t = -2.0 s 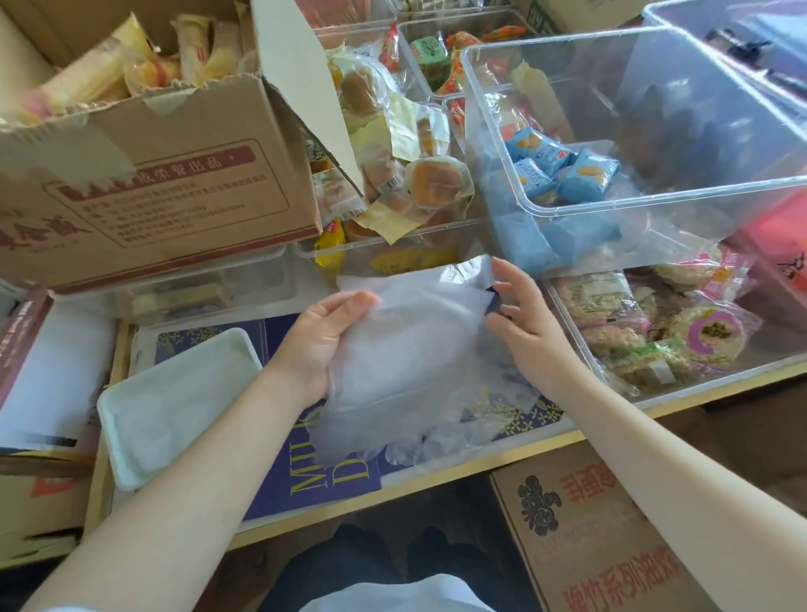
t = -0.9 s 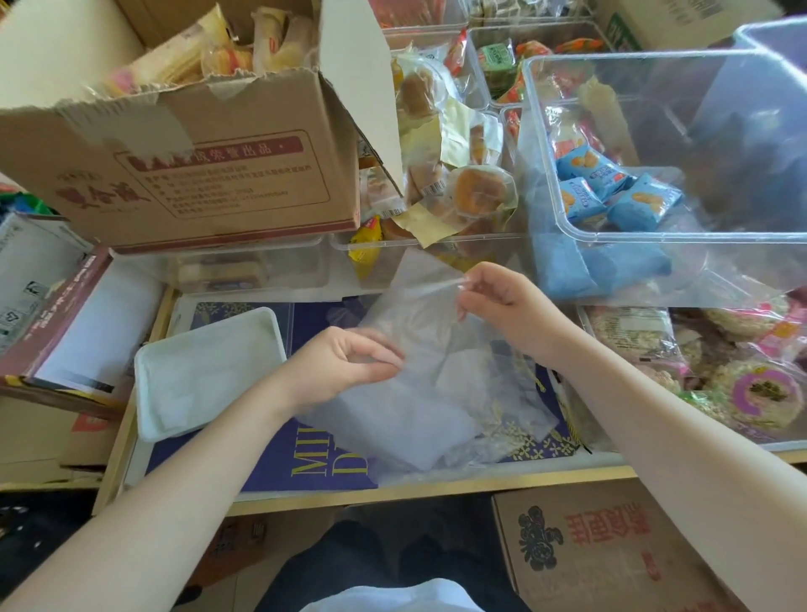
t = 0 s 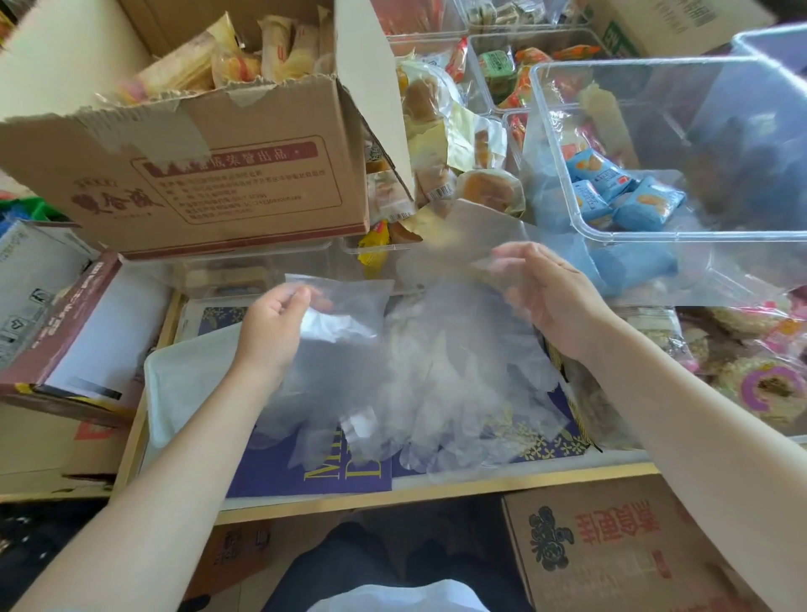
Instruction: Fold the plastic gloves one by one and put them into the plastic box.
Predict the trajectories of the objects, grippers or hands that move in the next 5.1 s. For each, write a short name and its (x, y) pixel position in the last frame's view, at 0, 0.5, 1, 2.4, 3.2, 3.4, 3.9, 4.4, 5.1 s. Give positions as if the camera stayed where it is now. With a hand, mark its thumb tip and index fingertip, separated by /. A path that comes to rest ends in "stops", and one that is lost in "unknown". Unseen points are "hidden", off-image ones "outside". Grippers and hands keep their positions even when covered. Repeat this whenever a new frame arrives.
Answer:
stack of clear plastic gloves: (325, 360) (380, 290) (433, 352) (372, 390) (298, 378) (280, 381) (300, 413) (327, 412) (329, 385)
clear plastic glove: (467, 290) (432, 356) hidden hidden hidden hidden hidden hidden hidden
clear plastic glove: hidden hidden hidden hidden hidden hidden (415, 359) (394, 343) (413, 333)
left hand: (304, 288)/(326, 300) (356, 244)/(381, 244) (418, 286)/(456, 286) (346, 353)/(350, 349) (274, 315)/(275, 326) (267, 311)/(273, 314) (324, 357)/(324, 367) (366, 358)/(377, 359) (326, 322)/(333, 320)
right hand: (516, 250)/(495, 258) (484, 317)/(470, 330) (484, 275)/(501, 287) (397, 330)/(393, 340) (346, 414)/(346, 404) (405, 379)/(418, 355) (422, 356)/(426, 362) (401, 363)/(399, 353) (438, 334)/(436, 343)

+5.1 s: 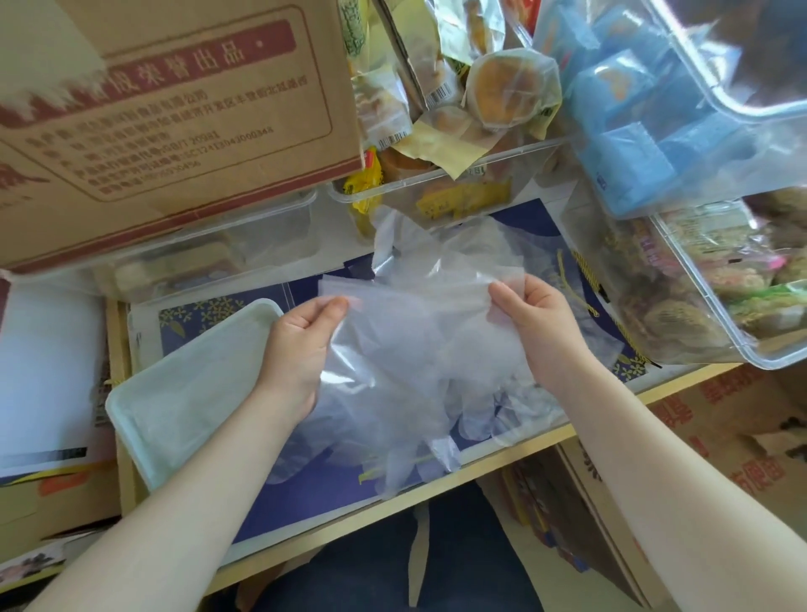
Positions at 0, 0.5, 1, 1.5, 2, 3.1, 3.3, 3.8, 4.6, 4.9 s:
stack of clear plastic gloves: (372, 379) (311, 344) (382, 287) (367, 325) (363, 359) (412, 361) (402, 362) (407, 364) (405, 321) (410, 345)
clear plastic glove: (454, 290) (497, 324) hidden hidden hidden hidden hidden hidden hidden hidden
left hand: (344, 301)/(354, 298) (258, 267)/(259, 288) (329, 278)/(349, 255) (312, 271)/(346, 264) (319, 304)/(335, 285) (373, 328)/(387, 329) (354, 295)/(379, 314) (380, 315)/(391, 327) (353, 342)/(358, 343) (352, 369)/(361, 365)
right hand: (487, 286)/(485, 297) (498, 245)/(521, 263) (424, 234)/(406, 231) (448, 196)/(415, 217) (393, 288)/(395, 311) (452, 317)/(438, 317) (440, 320)/(433, 332) (444, 313)/(433, 266) (439, 302)/(418, 289) (445, 324)/(420, 300)

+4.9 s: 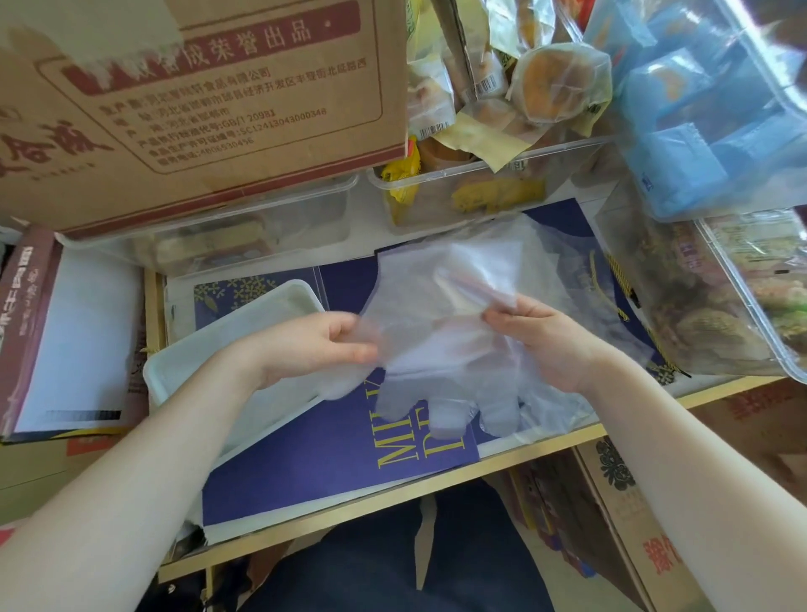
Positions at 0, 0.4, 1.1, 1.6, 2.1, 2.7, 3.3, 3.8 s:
stack of clear plastic gloves: (441, 334) (423, 360) (398, 359) (383, 326) (361, 276) (414, 316) (462, 334) (448, 322)
clear plastic glove: hidden hidden (483, 305) (509, 289) (551, 324) hidden hidden hidden
left hand: (381, 354)/(390, 350) (387, 298)/(393, 311) (375, 282)/(376, 299) (346, 255)/(347, 277) (337, 192)/(337, 218) (393, 200)/(424, 235) (355, 344)/(365, 345) (381, 267)/(393, 285)
right hand: (477, 315)/(457, 289) (462, 318)/(450, 311) (494, 270)/(503, 245) (549, 200)/(540, 208) (528, 253)/(530, 261) (432, 230)/(453, 235) (445, 247)/(452, 245) (497, 247)/(502, 262)

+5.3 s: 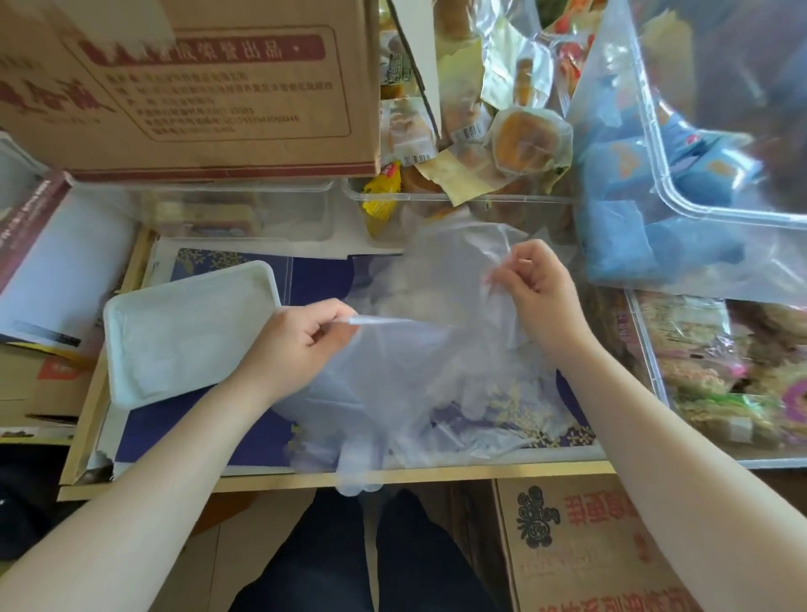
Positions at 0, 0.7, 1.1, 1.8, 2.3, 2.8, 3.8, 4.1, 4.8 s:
stack of clear plastic gloves: (372, 391) (414, 382) (380, 406) (321, 332) (430, 362) (462, 331) (398, 337) (372, 332) (289, 342)
clear plastic glove: (454, 290) (481, 303) (461, 325) (485, 378) hidden hidden hidden hidden hidden
left hand: (358, 319)/(358, 328) (432, 313)/(431, 323) (390, 325)/(398, 336) (311, 239)/(318, 262) (413, 249)/(409, 298) (419, 330)/(401, 336) (346, 268)/(349, 296) (323, 277)/(330, 294) (290, 262)/(291, 279)
right hand: (497, 271)/(503, 265) (507, 274)/(499, 274) (435, 298)/(433, 238) (485, 311)/(480, 322) (441, 249)/(448, 256) (482, 221)/(476, 202) (438, 301)/(407, 295) (405, 315)/(404, 315) (475, 354)/(506, 325)

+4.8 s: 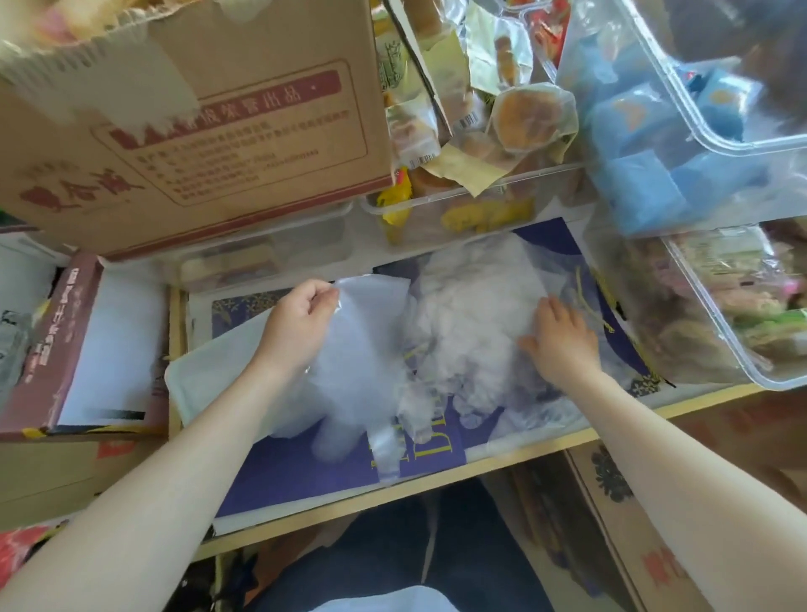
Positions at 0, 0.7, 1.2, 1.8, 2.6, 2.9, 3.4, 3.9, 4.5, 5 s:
stack of clear plastic gloves: (353, 366) (407, 366) (372, 361) (324, 335) (383, 310) (366, 345) (393, 332) (431, 327) (445, 340) (450, 356)
clear plastic glove: (485, 322) (466, 302) (465, 277) (470, 290) hidden hidden hidden hidden hidden hidden
left hand: (334, 290)/(340, 306) (428, 302)/(426, 320) (386, 308)/(401, 308) (305, 247)/(312, 265) (352, 240)/(370, 286) (386, 289)/(391, 277) (350, 280)/(365, 278) (350, 355)/(390, 338) (399, 304)/(407, 312) (417, 310)/(416, 317)
right hand: (522, 333)/(544, 298) (482, 302)/(485, 300) (541, 214)/(508, 251) (521, 230)/(524, 258) (384, 261)/(371, 330) (371, 271)/(359, 332) (434, 277)/(479, 232) (464, 290)/(468, 301) (481, 302)/(504, 252) (452, 342)/(476, 324)

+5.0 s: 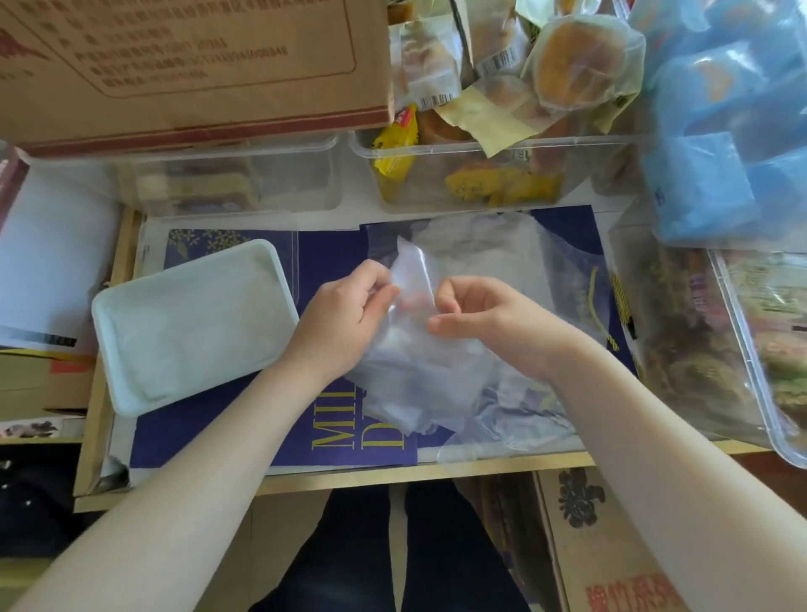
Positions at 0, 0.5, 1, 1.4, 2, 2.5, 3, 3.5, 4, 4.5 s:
stack of clear plastic gloves: (416, 347) (430, 342) (436, 313) (454, 292) (421, 313) (429, 304) (433, 273) (417, 263) (398, 273) (380, 303)
left hand: (391, 284)/(388, 293) (400, 291)/(400, 297) (380, 268)/(406, 278) (379, 229)/(392, 219) (366, 268)/(381, 261) (391, 249)/(397, 245) (368, 218)/(387, 239) (311, 262)/(382, 264) (344, 269)/(340, 264) (282, 228)/(340, 256)
right hand: (420, 332)/(454, 316) (431, 307)/(413, 293) (470, 274)/(467, 268) (528, 297)/(461, 293) (494, 268)/(466, 302) (523, 247)/(458, 271) (446, 285)/(445, 287) (453, 273)/(447, 266) (433, 283)/(424, 283) (457, 286)/(401, 292)

